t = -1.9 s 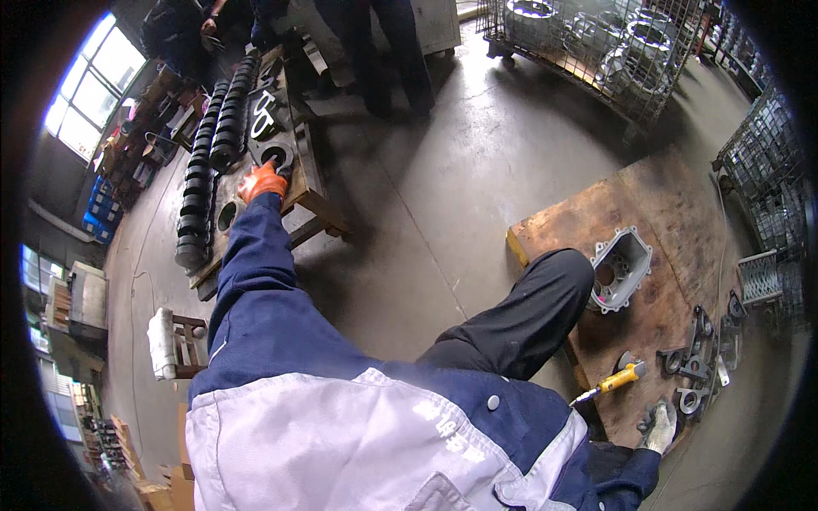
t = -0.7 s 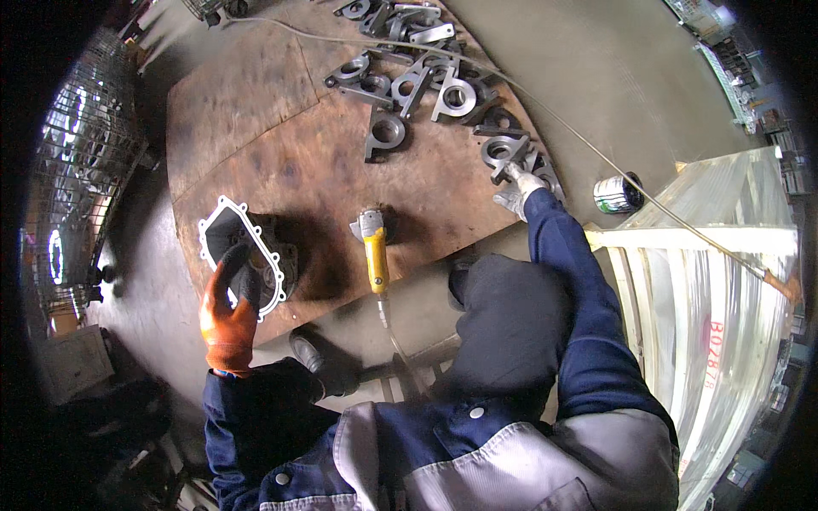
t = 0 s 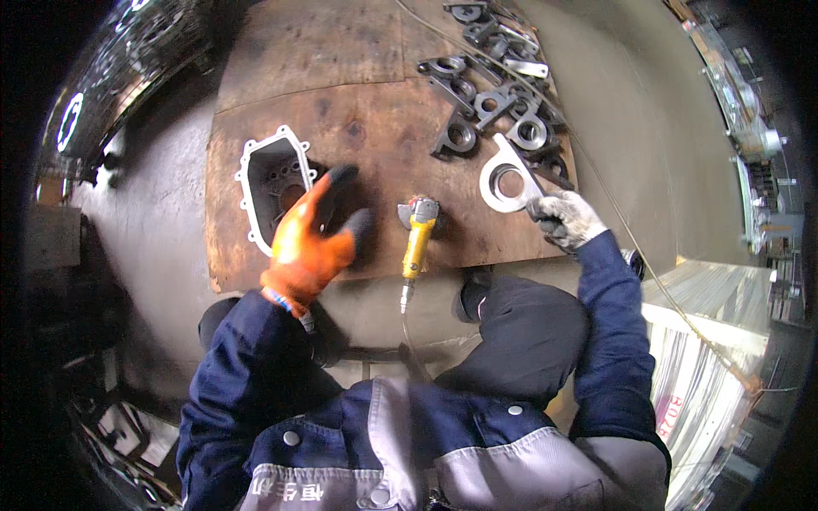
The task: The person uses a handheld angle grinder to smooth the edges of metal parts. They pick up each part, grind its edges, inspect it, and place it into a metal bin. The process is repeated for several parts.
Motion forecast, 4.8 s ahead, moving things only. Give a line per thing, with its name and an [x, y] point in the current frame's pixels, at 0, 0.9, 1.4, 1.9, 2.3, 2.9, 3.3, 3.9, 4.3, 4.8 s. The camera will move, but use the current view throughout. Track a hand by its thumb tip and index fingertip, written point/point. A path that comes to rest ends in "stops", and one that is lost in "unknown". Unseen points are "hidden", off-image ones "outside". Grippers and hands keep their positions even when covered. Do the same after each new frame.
metal bearing bracket: [510, 181] [366, 232] [405, 210] [388, 209] [374, 251] [423, 278] [422, 269] [440, 264] [428, 239] [431, 233]
left hand: [360, 221]/[342, 170] [358, 311]/[374, 248] [360, 312]/[367, 233] [337, 323]/[336, 230] [316, 364]/[359, 276] [349, 364]/[380, 330] [363, 356]/[362, 357] [410, 324]/[421, 304] [379, 312]/[391, 266] [381, 320]/[386, 251]
right hand: [538, 206]/[540, 208] [390, 348]/[347, 244] [470, 309]/[420, 236] [438, 335]/[411, 243] unknown

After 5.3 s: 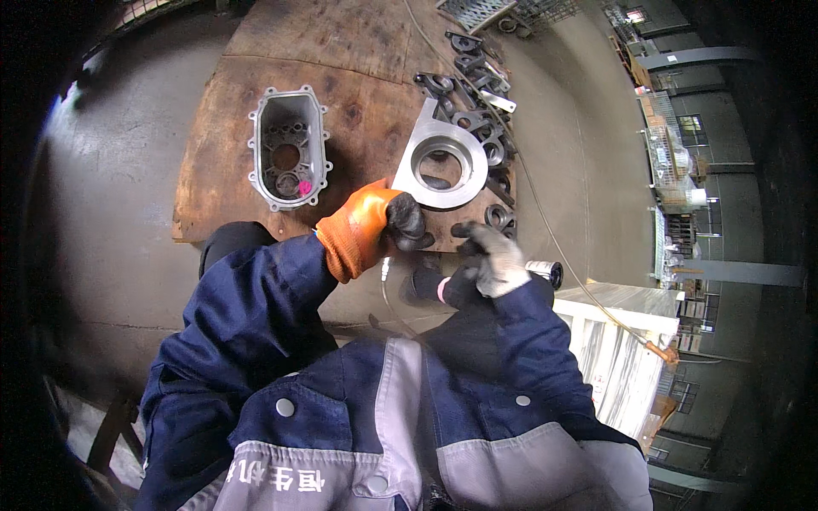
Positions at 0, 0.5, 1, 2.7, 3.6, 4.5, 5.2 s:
yellow angle grinder: [391, 205] [395, 210] [398, 212] [449, 258] [396, 241] [402, 240] [379, 229]
metal bearing bracket: [438, 164] [421, 169] [369, 184] [375, 196] stops
left hand: [415, 200]/[416, 199] [407, 202]/[414, 191] [350, 225]/[346, 195] [433, 295]/[429, 294] [409, 285]/[403, 273] [420, 255]/[418, 264] [403, 244]/[396, 263]
right hand: [477, 226]/[467, 230] [391, 247]/[401, 240] [381, 224]/[395, 233] [434, 264]/[430, 255] unknown

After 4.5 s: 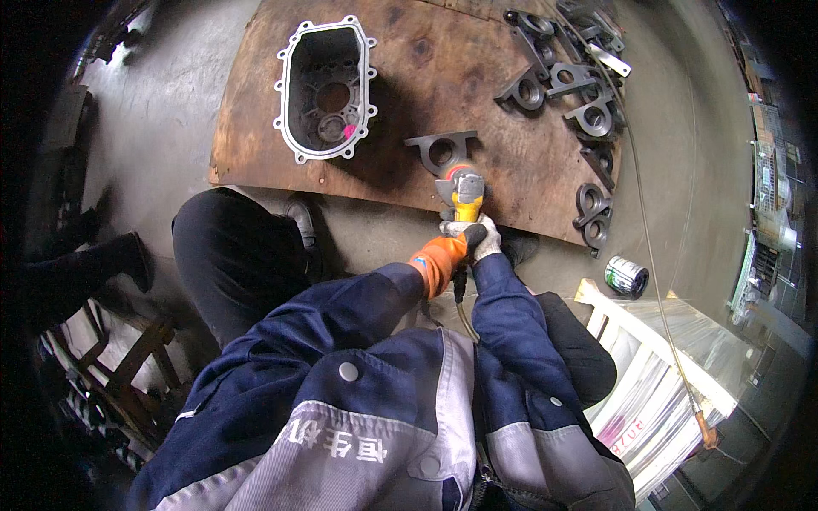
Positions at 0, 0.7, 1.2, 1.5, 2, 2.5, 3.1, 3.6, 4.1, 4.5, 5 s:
yellow angle grinder: [467, 208] [439, 192] [479, 172] [454, 177] [466, 215] [658, 282] [647, 264] [594, 206] [491, 161] [427, 141] [342, 137]
metal bearing bracket: [441, 151] [441, 151] [441, 151] [441, 151] [441, 151] [448, 151] [430, 177] [344, 102] [325, 124] stops
left hand: [482, 233]/[480, 242] [461, 218]/[451, 237] [487, 197]/[471, 210] [471, 205]/[450, 215] [478, 250]/[458, 257] [445, 150]/[433, 125] [427, 179]/[410, 174] [329, 109]/[327, 91] [360, 169]/[356, 134] [427, 197]/[439, 195] [371, 146]/[374, 163]
right hand: [443, 225]/[449, 209] [420, 218]/[425, 201] [451, 190]/[455, 181] [441, 197]/[443, 188] [456, 230]/[453, 220] [643, 297]/[633, 255] [637, 276]/[630, 246] [577, 209]/[568, 194] [467, 179]/[465, 169] [418, 147]/[406, 150] [335, 171]/[335, 160]

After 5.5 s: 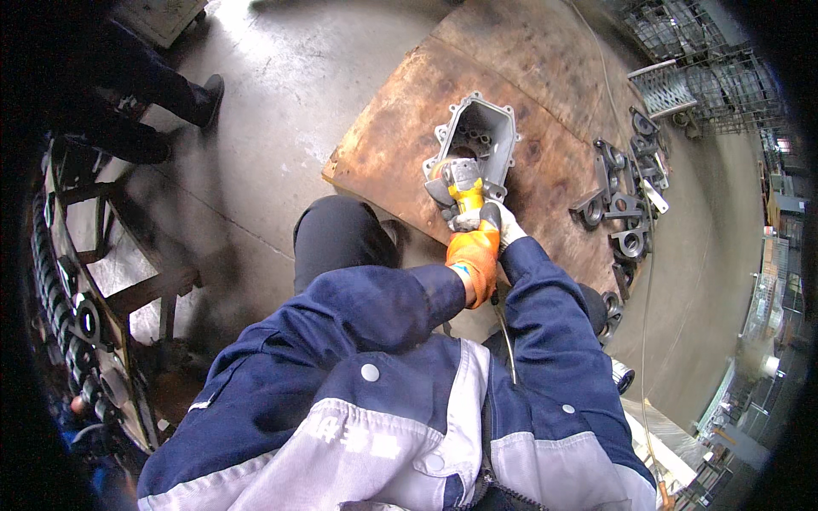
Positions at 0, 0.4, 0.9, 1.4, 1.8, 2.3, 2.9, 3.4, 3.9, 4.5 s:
yellow angle grinder: [467, 197] [506, 215] [511, 222] [494, 207] [479, 202] [472, 200] [523, 222] [641, 252] [626, 239] [617, 244]
metal bearing bracket: [447, 179] [447, 179] [447, 179] [447, 179] [447, 179] [447, 179] [447, 179] [467, 180] [471, 130] [74, 311]
left hand: [495, 207]/[481, 224] [527, 232]/[509, 251] [539, 238]/[508, 253] [514, 226]/[485, 248] [509, 226]/[486, 238] [495, 228]/[478, 236] [541, 243]/[514, 261] [467, 183]/[468, 159] [458, 153]/[453, 135] [80, 330]/[75, 334]
right hand: [459, 219]/[457, 211] [497, 233]/[489, 224] [513, 231]/[492, 230] [495, 214]/[476, 214] [485, 206]/[469, 210] [463, 217]/[454, 205] [517, 234]/[506, 232] [641, 248]/[634, 228] [634, 231]/[629, 211] [630, 232]/[617, 231]

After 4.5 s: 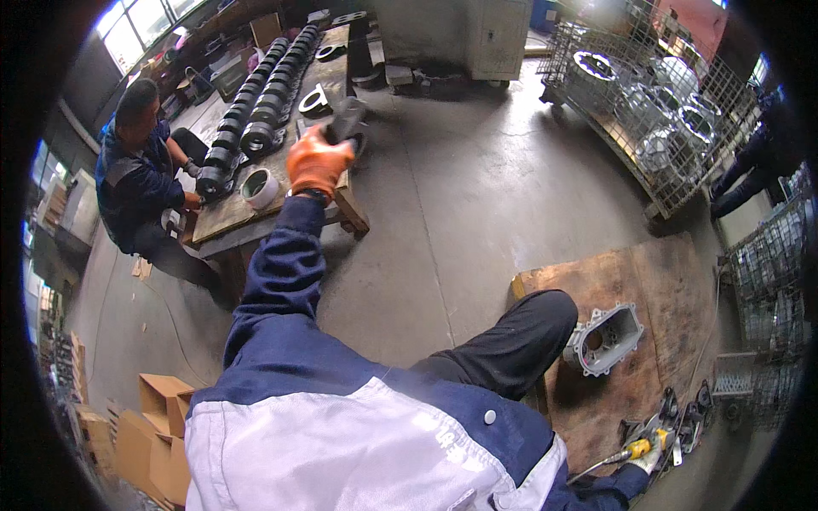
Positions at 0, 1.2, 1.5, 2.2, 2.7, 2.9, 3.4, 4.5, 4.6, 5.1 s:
yellow angle grinder: [645, 445] [621, 484] [618, 499] outside outside outside outside outside outside [569, 504]
metal bearing bracket: [343, 128] [296, 139] hidden hidden hidden hidden hidden hidden hidden hidden
metal bearing bracket: [636, 426] [636, 426] [636, 426] [636, 426] [636, 426] [634, 422] [603, 417] [600, 429] [595, 429] [592, 426]
left hand: [347, 142]/[325, 133] [281, 131]/[279, 131] [364, 154]/[360, 139] [600, 406]/[610, 388] [610, 410]/[619, 391] [611, 409]/[616, 396] [594, 390]/[597, 386] [583, 432]/[577, 426] [583, 430]/[575, 424] [538, 493]/[546, 488]
right hand: [658, 440]/[651, 435] [643, 469]/[639, 462] [628, 498]/[626, 491] outside outside outside outside outside outside [565, 501]/[564, 497]

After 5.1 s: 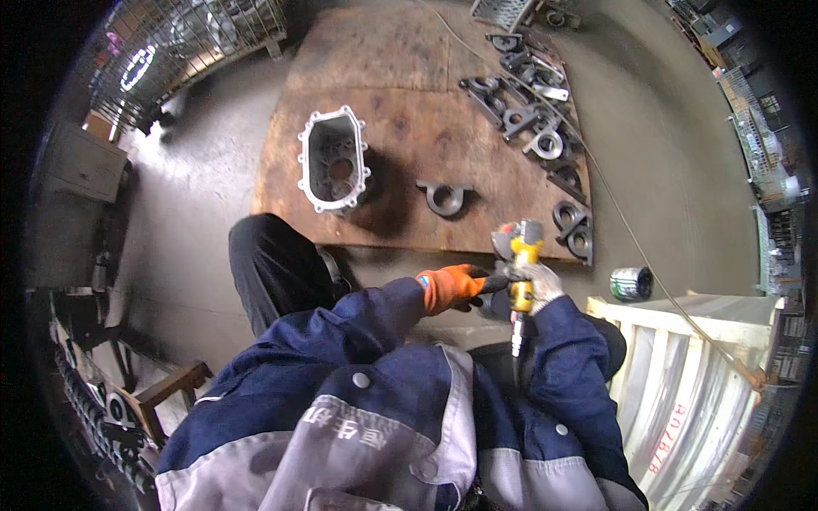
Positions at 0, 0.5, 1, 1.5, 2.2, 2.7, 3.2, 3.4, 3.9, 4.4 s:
yellow angle grinder: [524, 262] [479, 226] [446, 230] [446, 233] [437, 220] [482, 221] [472, 224] [461, 245] [463, 254] [442, 231]
left hand: [482, 302]/[486, 284] [482, 237]/[493, 247] [461, 243]/[453, 245] [450, 229]/[451, 241] [439, 219]/[446, 229] [486, 234]/[475, 240] [480, 238]/[477, 238] [474, 267]/[461, 263] [470, 280]/[464, 269] [445, 236]/[452, 243]
right hand: [514, 268]/[511, 265] [489, 235]/[472, 237] [459, 239]/[444, 239] [458, 245]/[439, 246] [447, 230]/[431, 228] [481, 233]/[467, 230] [477, 238]/[464, 234] [470, 253]/[456, 252] [472, 266]/[456, 264] [452, 234]/[435, 234]

